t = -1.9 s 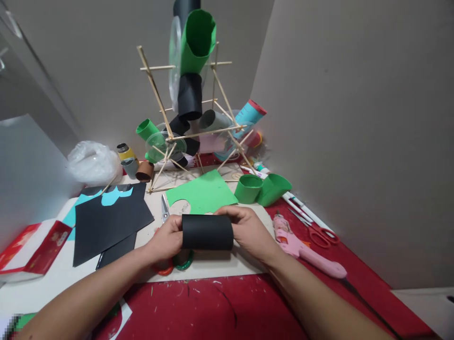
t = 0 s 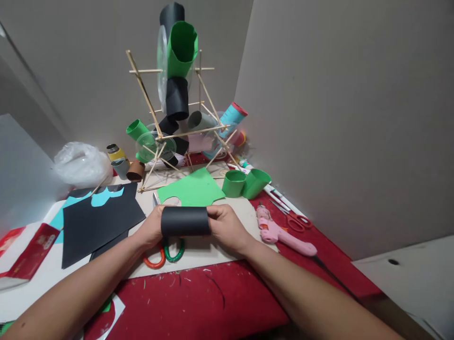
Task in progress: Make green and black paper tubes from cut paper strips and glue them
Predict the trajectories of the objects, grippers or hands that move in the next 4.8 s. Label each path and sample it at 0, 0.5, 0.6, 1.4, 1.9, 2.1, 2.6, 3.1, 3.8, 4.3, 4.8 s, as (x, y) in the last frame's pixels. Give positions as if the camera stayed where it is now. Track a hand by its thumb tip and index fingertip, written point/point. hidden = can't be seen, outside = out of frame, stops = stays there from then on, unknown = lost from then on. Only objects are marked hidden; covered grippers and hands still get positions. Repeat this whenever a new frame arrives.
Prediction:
black paper strip: (185, 221) (189, 226) (186, 225) (193, 218) (199, 210) (202, 207) (182, 189) (189, 199) (192, 201) (191, 205) (191, 206)
left hand: (188, 222)/(184, 225) (188, 227)/(180, 228) (186, 226)/(180, 228) (189, 219)/(186, 223) (175, 203)/(177, 186) (182, 220)/(190, 204) (179, 201)/(180, 205) (187, 205)/(186, 208) (185, 207)/(187, 210) (185, 209)/(188, 211) (185, 211)/(190, 209)
right hand: (193, 218)/(193, 226) (195, 227)/(196, 233) (194, 228)/(195, 233) (195, 217)/(197, 220) unknown

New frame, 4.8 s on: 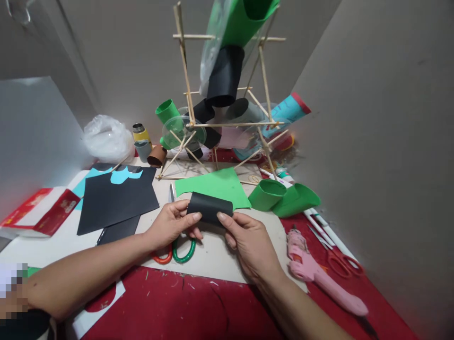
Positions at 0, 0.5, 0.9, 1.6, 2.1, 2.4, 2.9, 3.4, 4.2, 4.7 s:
black paper strip: (210, 209) (210, 210) (209, 213) (232, 203) (228, 203) (233, 203) (240, 205) (230, 207) (213, 205) (209, 206)
scissors with orange and green handles: (174, 242) (174, 242) (174, 242) (170, 242) (169, 232) (168, 236) (168, 233) (107, 209) stops
left hand: (203, 214)/(208, 212) (202, 215)/(209, 214) (203, 215)/(204, 216) (190, 220)/(180, 202) (181, 215)/(179, 189) (180, 212)/(175, 190) (173, 203)/(177, 180) (122, 186)/(130, 167) (205, 207)/(204, 211) (202, 210)/(204, 214)
right hand: (219, 213)/(222, 226) (218, 217)/(221, 225) (218, 217)/(223, 229) (242, 206)/(244, 216) (243, 209)/(244, 221) (248, 209)/(242, 215) (256, 213)/(255, 226) (245, 212)/(248, 230) (231, 215)/(226, 223) (230, 211)/(225, 222)

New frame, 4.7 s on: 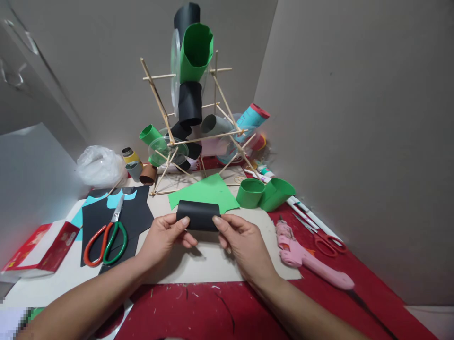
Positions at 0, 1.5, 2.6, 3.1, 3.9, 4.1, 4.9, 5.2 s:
right hand: (215, 217)/(215, 227) (212, 222)/(216, 227) stops

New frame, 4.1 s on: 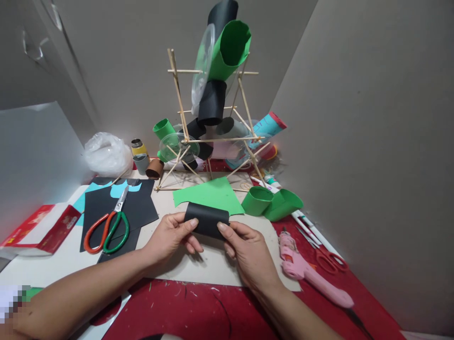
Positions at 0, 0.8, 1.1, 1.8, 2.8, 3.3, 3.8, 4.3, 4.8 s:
right hand: (218, 224)/(219, 234) (218, 224)/(220, 237) (218, 224)/(219, 236) (218, 224)/(220, 235) (229, 216)/(226, 236) (221, 221)/(221, 233) stops

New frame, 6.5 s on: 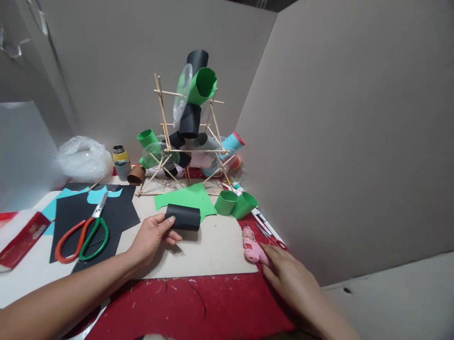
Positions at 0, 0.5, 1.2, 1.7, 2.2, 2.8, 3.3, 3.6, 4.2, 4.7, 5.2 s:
black paper strip: (182, 217) (183, 220) (187, 223) (192, 225) (192, 222) (176, 212) stops
pink hot glue gun: (255, 249) (312, 257) (212, 211) (217, 208) (224, 203) (201, 237) (198, 241) (197, 242) (198, 240) (200, 237) (201, 237)
left hand: (179, 217)/(179, 222) (179, 219)/(180, 224) (182, 221)/(185, 228) (187, 226)/(191, 228) (187, 227)/(190, 230) (183, 223)/(182, 219) (183, 223)/(182, 219) (184, 224)/(182, 219) (183, 222)/(182, 218) (182, 220)/(179, 217) (181, 220)/(176, 217)
right hand: (264, 260)/(258, 247) (282, 258)/(277, 241) (201, 219)/(202, 199) (202, 218)/(210, 226) (213, 209)/(213, 213) (198, 248)/(196, 251) (193, 251)/(199, 257) (193, 251)/(200, 257) (194, 250)/(200, 256) (196, 247)/(202, 255) (198, 248)/(200, 251)

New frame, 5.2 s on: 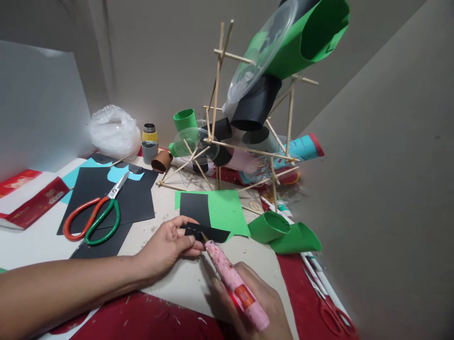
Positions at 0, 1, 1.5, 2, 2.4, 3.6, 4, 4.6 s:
black paper strip: (199, 219) (198, 217) (197, 216) (197, 216) (196, 216) (198, 219) (200, 219) (200, 241)
pink hot glue gun: (233, 280) (244, 275) (249, 272) (252, 269) (246, 270) (246, 289) (270, 304) (301, 324)
left hand: (207, 239)/(198, 227) (198, 232)/(192, 220) (195, 231)/(191, 219) (193, 233)/(190, 219) (195, 233)/(191, 220) (203, 241)/(194, 225) (196, 242)/(190, 222) (198, 271)/(195, 244)
right hand: (220, 282)/(221, 286) (229, 277)/(221, 256) (233, 275)/(227, 260) (235, 273)/(229, 259) (231, 273)/(225, 261) (230, 290)/(225, 292) unknown

